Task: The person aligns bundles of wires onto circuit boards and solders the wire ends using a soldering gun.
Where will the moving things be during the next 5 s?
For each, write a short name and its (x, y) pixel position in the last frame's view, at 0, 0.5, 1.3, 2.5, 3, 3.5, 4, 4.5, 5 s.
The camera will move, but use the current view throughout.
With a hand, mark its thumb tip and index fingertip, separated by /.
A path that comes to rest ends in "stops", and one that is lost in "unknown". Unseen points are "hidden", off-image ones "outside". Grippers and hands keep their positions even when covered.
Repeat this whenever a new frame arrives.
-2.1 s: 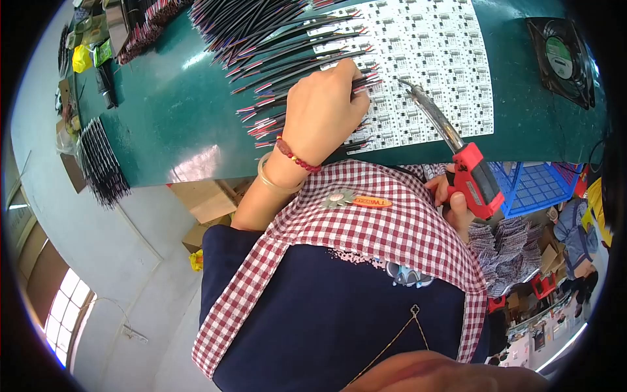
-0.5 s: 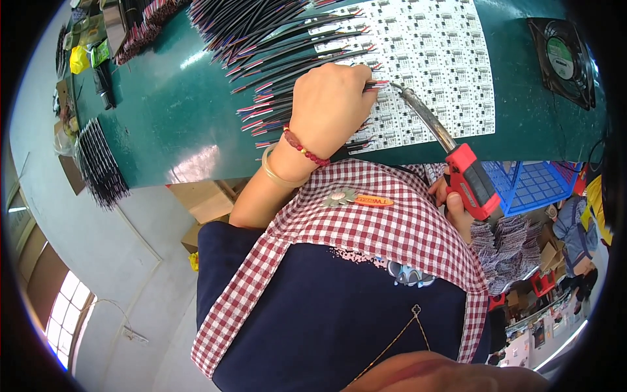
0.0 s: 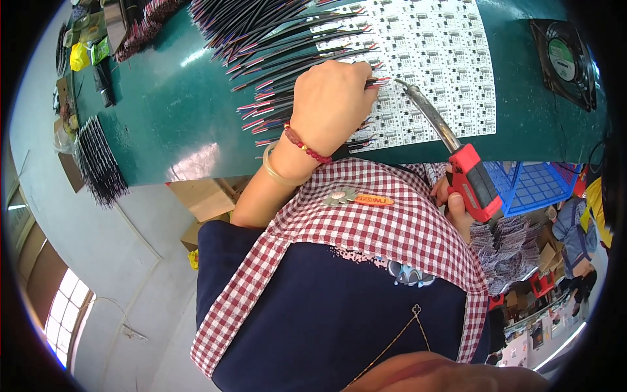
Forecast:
red soldering gun: (464, 162) (455, 162) (457, 164) (477, 167) (493, 148) (480, 153) (454, 156) (449, 156) (448, 159)
white circuit board panel: (414, 67) (414, 67) (414, 67) (414, 67) (387, 64) stops
small bunch of black wires: (364, 83) (365, 83) (367, 84) (262, 66) (166, 94) (343, 86) (346, 86) (349, 88) (351, 89)
left hand: (375, 85)/(359, 84) (376, 86)/(361, 84) (380, 85)/(362, 83) (284, 64)/(265, 64) (183, 67)/(182, 69) (355, 94)/(336, 94) (357, 92)/(338, 93) (353, 97)/(342, 92) (353, 96)/(345, 87)
right hand: (449, 193)/(441, 195) (440, 193)/(437, 190) (444, 193)/(438, 190) (462, 198)/(457, 160) (483, 184)/(465, 143) (473, 187)/(461, 148) (446, 192)/(436, 165) (442, 190)/(432, 171) (436, 190)/(435, 180)

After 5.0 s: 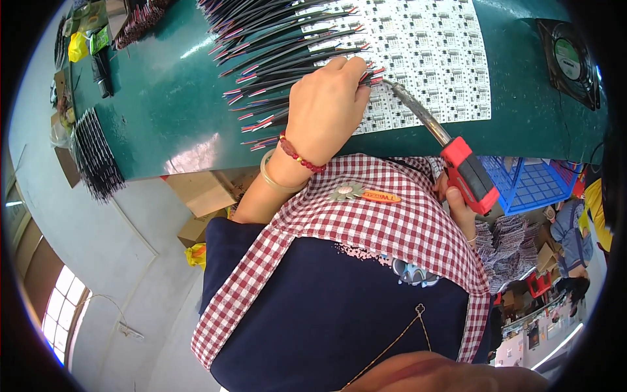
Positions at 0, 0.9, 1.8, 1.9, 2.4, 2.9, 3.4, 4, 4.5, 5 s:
red soldering gun: (456, 155) (461, 160) (461, 165) (461, 165) (465, 166) (456, 167) (497, 157) (496, 164) (474, 169) (473, 168)
small bunch of black wires: (362, 79) (363, 80) (367, 80) (367, 79) (367, 79) (366, 77) (378, 80) (378, 112) (373, 105) (375, 100)
left hand: (363, 87)/(355, 78) (365, 89)/(359, 75) (367, 90)/(362, 74) (367, 89)/(362, 75) (369, 89)/(364, 75) (369, 87)/(362, 75) (380, 90)/(372, 78) (386, 110)/(377, 105) (382, 107)/(371, 102) (376, 108)/(367, 98)
right hand: (444, 186)/(441, 176) (446, 191)/(442, 186) (446, 196)/(445, 188) (447, 195)/(446, 188) (450, 197)/(445, 190) (440, 195)/(441, 190) (484, 190)/(473, 150) (487, 198)/(475, 159) (466, 201)/(454, 167) (465, 201)/(455, 166)

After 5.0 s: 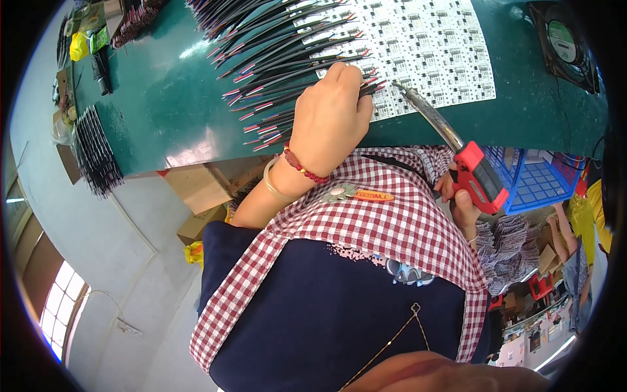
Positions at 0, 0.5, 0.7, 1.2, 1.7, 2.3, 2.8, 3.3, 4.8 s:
red soldering gun: (468, 160) (463, 159) (468, 158) (464, 162) (476, 171) (460, 170) (461, 173) (465, 176) (493, 98)
small bunch of black wires: (362, 89) (363, 90) (363, 91) (364, 91) (366, 91) (367, 89) (366, 90) (365, 90) (324, 58)
left hand: (362, 97)/(353, 88) (364, 98)/(357, 88) (363, 98)/(357, 88) (367, 100)/(362, 88) (367, 99)/(365, 88) (368, 97)/(365, 88) (367, 97)/(363, 89) (365, 97)/(361, 90) (329, 62)/(322, 57)
right hand: (460, 194)/(449, 159) (454, 191)/(445, 172) (457, 193)/(448, 177) (456, 195)/(445, 185) (463, 202)/(449, 168) (447, 197)/(440, 190) (446, 200)/(443, 193) (450, 205)/(445, 186) (491, 127)/(469, 106)

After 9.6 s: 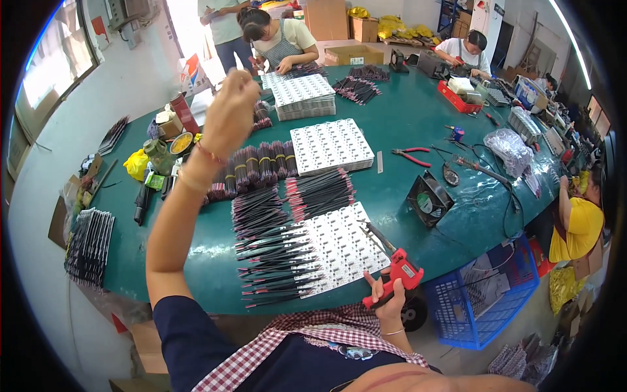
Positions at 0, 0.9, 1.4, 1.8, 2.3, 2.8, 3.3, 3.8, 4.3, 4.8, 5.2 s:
red soldering gun: (398, 264) (401, 286) (390, 311) (391, 318) (405, 299) (434, 287) (431, 292) (425, 280) (413, 297) (394, 313) (392, 315)
small bunch of black wires: hidden (314, 279) (312, 292) (312, 298) (312, 280) (308, 287) (304, 295) (301, 303) (311, 290) (318, 287) (321, 289)
left hand: (251, 101)/(253, 100) (321, 281)/(317, 278) (319, 290)/(313, 289) (320, 295)/(315, 295) (318, 274)/(313, 276) (310, 162)/(316, 161) (208, 104)/(206, 102) (306, 305)/(299, 304) (320, 289)/(314, 290) (324, 288)/(317, 289) (327, 288)/(320, 287)
right hand: (402, 278)/(384, 272) (409, 300)/(390, 296) (395, 328)/(382, 320) (391, 337)/(381, 327) (406, 319)/(394, 311) (433, 299)/(420, 291) (430, 307)/(417, 297) (428, 295)/(413, 289) (415, 316)/(400, 304) (393, 332)/(384, 322) (391, 334)/(383, 326)

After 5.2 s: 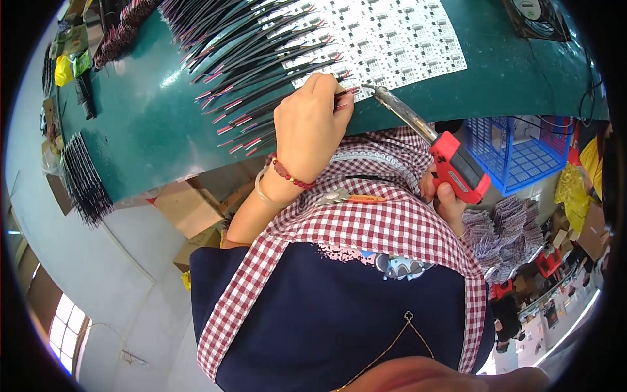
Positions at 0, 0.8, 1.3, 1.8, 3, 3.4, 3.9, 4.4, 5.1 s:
red soldering gun: (445, 150) (458, 155) (445, 153) (458, 153) (446, 165) (439, 168) (457, 168) (476, 69) (488, 83)
small bunch of black wires: (336, 98) (338, 99) (340, 96) (338, 90) (341, 88) (343, 89) (340, 88) (178, 43) outside
left hand: (347, 96)/(335, 96) (348, 96)/(334, 96) (349, 96)/(335, 95) (348, 95)/(335, 95) (345, 97)/(336, 92) (345, 96)/(337, 93) (345, 97)/(334, 92) (190, 41)/(187, 33) outside
right hand: (441, 187)/(430, 161) (454, 193)/(438, 159) (439, 189)/(429, 171) (455, 192)/(439, 158) (434, 193)/(425, 191) (423, 199)/(416, 188) (447, 199)/(434, 168) (487, 101)/(456, 64) (497, 113)/(464, 84)

